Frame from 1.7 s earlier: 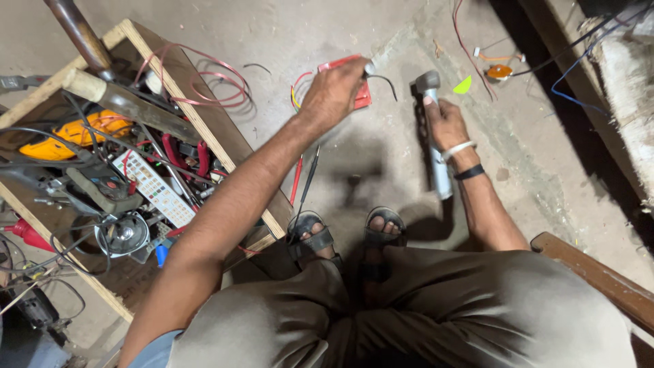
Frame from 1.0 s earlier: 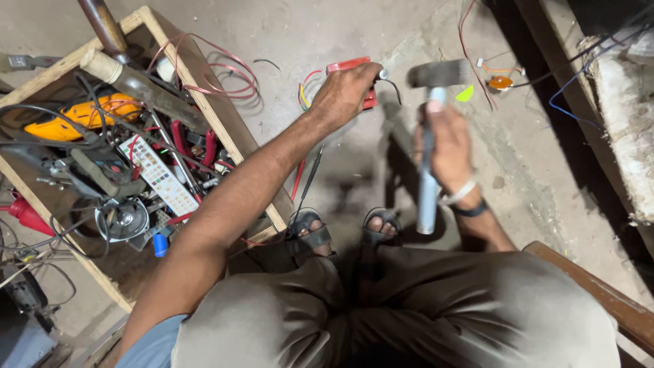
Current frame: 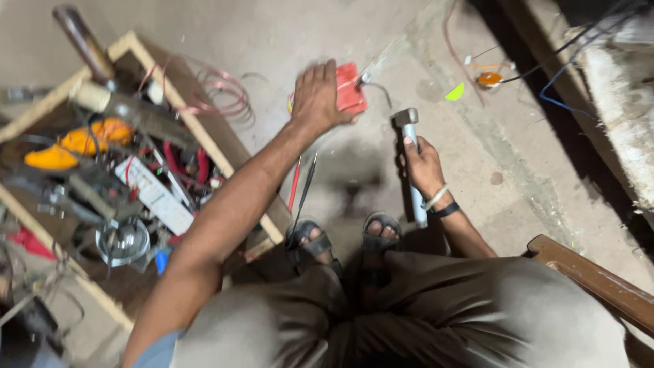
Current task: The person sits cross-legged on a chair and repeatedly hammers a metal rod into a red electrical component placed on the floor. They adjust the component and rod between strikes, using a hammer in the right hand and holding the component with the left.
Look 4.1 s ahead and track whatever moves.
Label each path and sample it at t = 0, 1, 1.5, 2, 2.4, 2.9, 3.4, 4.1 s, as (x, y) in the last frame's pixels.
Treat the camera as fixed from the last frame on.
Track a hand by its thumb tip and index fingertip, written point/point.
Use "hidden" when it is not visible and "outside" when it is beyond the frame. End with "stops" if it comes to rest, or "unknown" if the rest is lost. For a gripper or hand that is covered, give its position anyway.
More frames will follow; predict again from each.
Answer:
hammer with pale metal handle: (412, 153) (486, 136) (537, 121) (401, 178) (421, 139) (409, 153) stops
red electrical component with wires: (342, 89) (342, 92) (343, 85) (336, 79) (345, 100) (346, 102) (346, 102) (349, 107)
short pointed metal rod: (363, 80) (363, 80) (363, 80) (363, 80) (363, 80) hidden hidden (410, 80)
left hand: (351, 115)/(329, 58) (352, 124)/(330, 69) (354, 115)/(332, 66) (345, 103)/(321, 49) (342, 126)/(340, 71) (342, 126)/(344, 80) (340, 115)/(343, 81) (345, 135)/(345, 78)
right hand: (406, 136)/(400, 148) (442, 141)/(435, 128) (490, 143)/(463, 147) (398, 164)/(402, 172) (422, 131)/(434, 123) (329, 96)/(327, 52) (321, 136)/(327, 118) (413, 86)/(426, 75)

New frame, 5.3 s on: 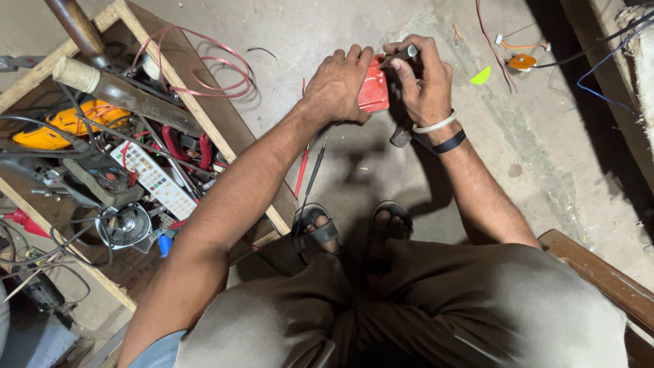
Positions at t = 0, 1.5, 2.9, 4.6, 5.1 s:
hammer with pale metal handle: (427, 143) (432, 148) (446, 150) (459, 129) (459, 129)
short pointed metal rod: (400, 56) (373, 52) (382, 60) (353, 72) (446, 91)
left hand: (360, 118)/(365, 53) (378, 63)/(378, 54) (376, 88)/(380, 46) (382, 89)/(376, 60) (364, 111)/(358, 56)
right hand: (397, 59)/(403, 45) (415, 144)/(424, 129) (445, 128)/(434, 143) (337, 67)/(342, 72) (508, 61)/(473, 87)

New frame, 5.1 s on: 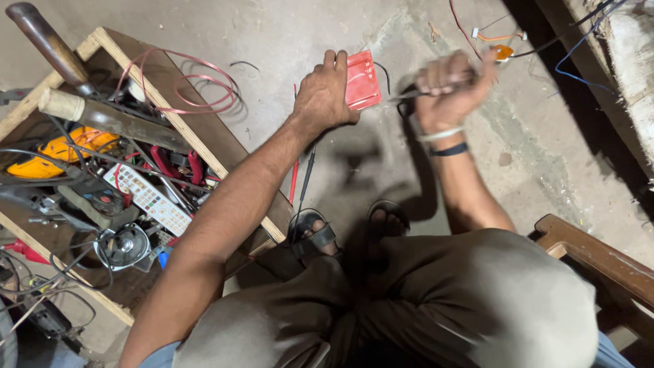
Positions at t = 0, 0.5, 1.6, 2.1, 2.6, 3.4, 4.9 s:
hammer with pale metal handle: (434, 128) (434, 128) (434, 128) (434, 128) (436, 125) (435, 126) (437, 158)
short pointed metal rod: (429, 90) (392, 72) (400, 83) (378, 90) (339, 50) (364, 76) (382, 94)
left hand: (351, 117)/(340, 63) (350, 117)/(339, 58) (350, 118)/(340, 60) (377, 104)/(379, 68) (350, 60)/(353, 43) (368, 88)/(371, 80) (369, 97)/(382, 86)
right hand: (486, 56)/(454, 85) (406, 40)/(401, 77) (437, 36)/(423, 72) (393, 75)/(383, 103) (426, 118)/(449, 109) (421, 120)/(435, 112) (431, 132)/(425, 129)

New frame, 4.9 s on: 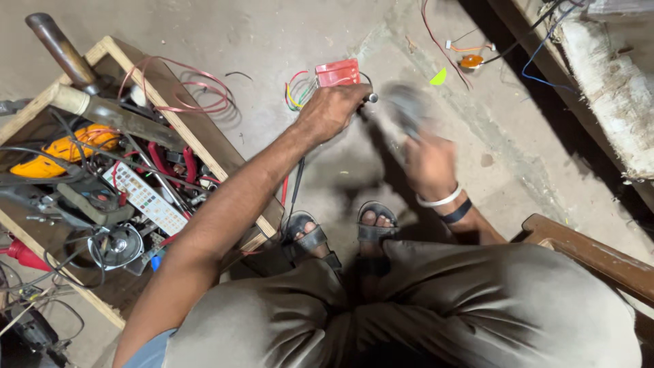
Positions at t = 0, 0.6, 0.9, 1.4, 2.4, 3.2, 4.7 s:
hammer with pale metal handle: (419, 138) (408, 139) (418, 152) (413, 112) (413, 112) (413, 112) (379, 114)
short pointed metal rod: (369, 98) (372, 97) (372, 103) (372, 103) (406, 102) (374, 76) (375, 146)
left hand: (357, 99)/(369, 89) (361, 99)/(369, 89) (361, 117)/(362, 67) (339, 119)/(331, 64) (339, 123)/(337, 63) (342, 124)/(338, 67) (342, 122)/(331, 70)
right hand: (414, 123)/(409, 124) (406, 126)/(403, 127) (416, 141)/(423, 145) (441, 63)/(409, 60) (441, 66)/(429, 91) (405, 40)/(399, 63) (381, 117)/(388, 113)

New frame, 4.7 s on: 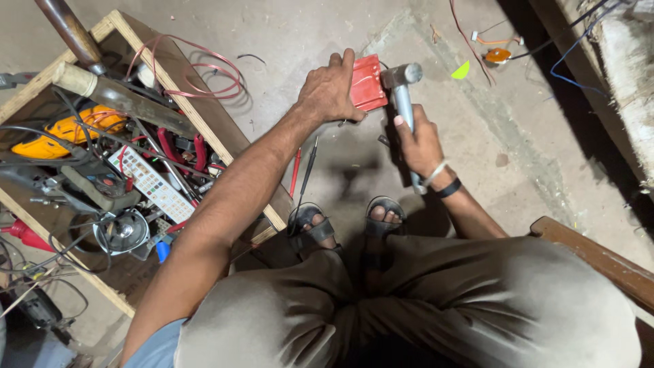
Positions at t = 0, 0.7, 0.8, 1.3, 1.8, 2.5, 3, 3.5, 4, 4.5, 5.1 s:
hammer with pale metal handle: (407, 118) (486, 87) (566, 134) (550, 101) (437, 143) (461, 105) (553, 140) (509, 95) (426, 91) (379, 113) (378, 121)
red electrical component with wires: (363, 85) (367, 81) (367, 80) (369, 82) (367, 79) (363, 62) (366, 62) (354, 69) (352, 64) (351, 69) (351, 72)
left hand: (356, 115)/(347, 60) (359, 114)/(347, 55) (358, 115)/(346, 61) (361, 114)/(350, 61) (361, 106)/(357, 48) (376, 84)/(347, 53) (374, 86)/(344, 52) (366, 86)/(336, 62) (350, 98)/(338, 31) (342, 103)/(336, 41) (339, 108)/(326, 27)
right hand: (399, 113)/(406, 109) (474, 107)/(457, 120) (538, 143)/(513, 123) (520, 117)/(499, 114) (441, 134)/(431, 150) (446, 121)/(433, 125) (497, 146)/(478, 139) (504, 119)/(478, 120) (424, 86)/(418, 104) (389, 105)/(383, 114) (384, 112)/(381, 128)

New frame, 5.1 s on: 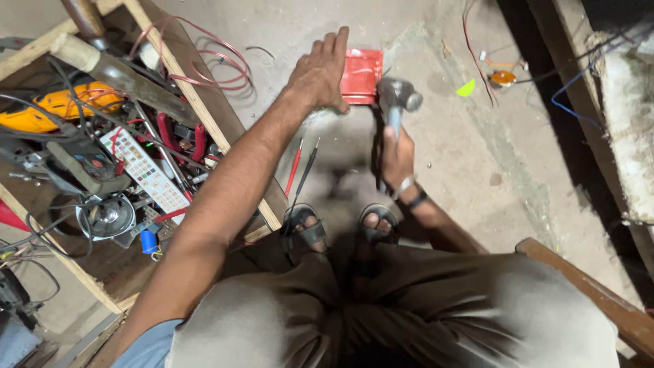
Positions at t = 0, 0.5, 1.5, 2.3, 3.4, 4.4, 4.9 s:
hammer with pale metal handle: (392, 131) (460, 114) (372, 127) (377, 132) (400, 161) (412, 146) (398, 153)
red electrical component with wires: (360, 77) (363, 70) (352, 43) (345, 64) (364, 70) (358, 69) (353, 76)
left hand: (343, 111)/(340, 27) (344, 106)/(332, 82) (349, 77)/(336, 59) (341, 93)/(325, 85) (342, 64)/(335, 60) (349, 61)/(321, 47) (328, 10)/(333, 36)
right hand: (388, 120)/(382, 135) (458, 101)/(441, 106) (362, 142)/(363, 159) (372, 121)/(363, 133) (394, 130)/(387, 153) (414, 148)/(402, 166) (398, 155)/(389, 176)

